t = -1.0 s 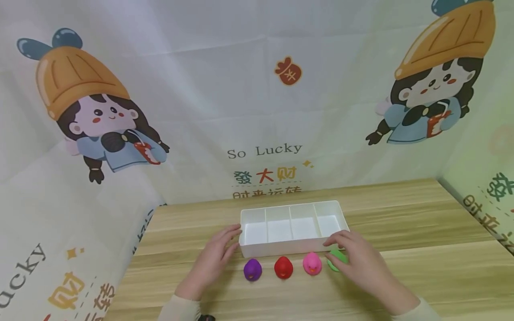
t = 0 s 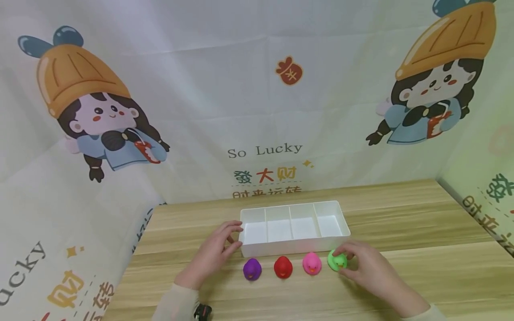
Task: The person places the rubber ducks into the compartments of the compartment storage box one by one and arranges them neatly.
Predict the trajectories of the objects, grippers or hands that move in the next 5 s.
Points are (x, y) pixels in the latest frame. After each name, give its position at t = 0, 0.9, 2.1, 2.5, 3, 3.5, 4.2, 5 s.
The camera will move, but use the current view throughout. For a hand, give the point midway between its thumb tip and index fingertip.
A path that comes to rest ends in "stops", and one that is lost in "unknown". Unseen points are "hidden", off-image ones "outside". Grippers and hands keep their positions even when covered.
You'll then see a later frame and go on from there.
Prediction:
green rubber duck: (337, 259) (337, 258) (317, 244) (307, 240) (299, 238) (292, 236) (282, 232) (268, 230)
right hand: (324, 257) (321, 252) (303, 239) (294, 235) (287, 233) (281, 232) (270, 228) (257, 226)

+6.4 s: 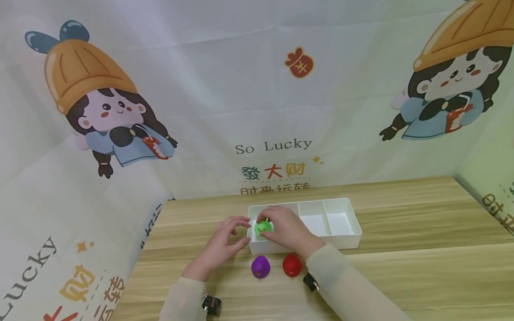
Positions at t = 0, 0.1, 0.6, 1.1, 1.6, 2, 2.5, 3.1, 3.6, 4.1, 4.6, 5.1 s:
right hand: (253, 223) (253, 224) (252, 226) (252, 226) (253, 227) (251, 222) (263, 215) (278, 215) (289, 215) (293, 216) (299, 221) (305, 227)

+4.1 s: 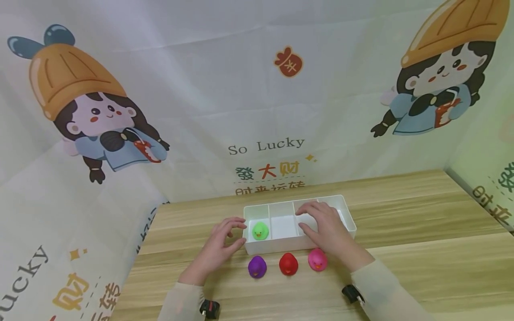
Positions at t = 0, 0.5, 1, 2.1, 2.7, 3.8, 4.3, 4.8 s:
right hand: (289, 215) (294, 219) (300, 226) (304, 247) (304, 253) (306, 255) (303, 253) (300, 248)

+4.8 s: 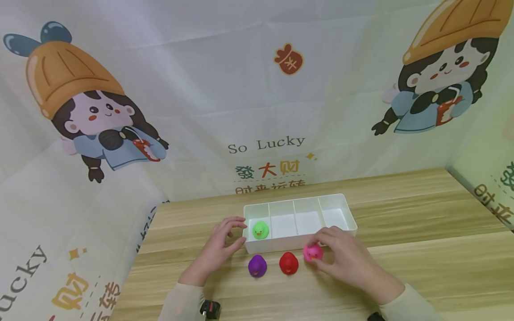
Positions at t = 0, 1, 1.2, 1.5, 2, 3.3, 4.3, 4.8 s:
pink rubber duck: (313, 252) (309, 247) (308, 245) (305, 240) (301, 233) (288, 221) (285, 221) (284, 224)
right hand: (300, 247) (298, 243) (297, 241) (295, 237) (291, 229) (279, 218) (275, 217) (273, 219)

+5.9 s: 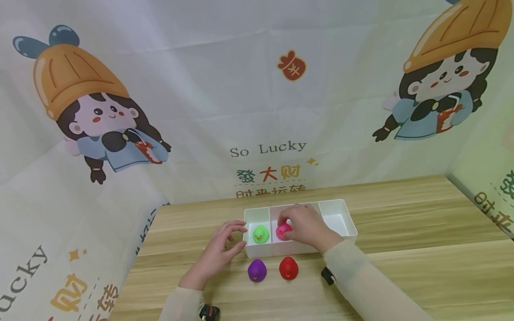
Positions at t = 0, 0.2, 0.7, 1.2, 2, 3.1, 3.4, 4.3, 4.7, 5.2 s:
right hand: (273, 226) (274, 226) (271, 223) (279, 223) (283, 231) (281, 248) (280, 253) (281, 263) stops

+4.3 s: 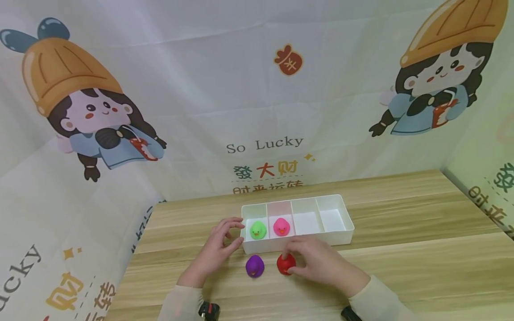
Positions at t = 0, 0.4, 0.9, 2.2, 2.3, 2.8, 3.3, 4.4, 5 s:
red rubber duck: (286, 263) (287, 264) (286, 264) (285, 262) (285, 262) (285, 261) (285, 257) (287, 243) (292, 236)
right hand: (278, 258) (277, 259) (277, 260) (275, 255) (275, 255) (276, 254) (275, 251) (279, 237) (283, 231)

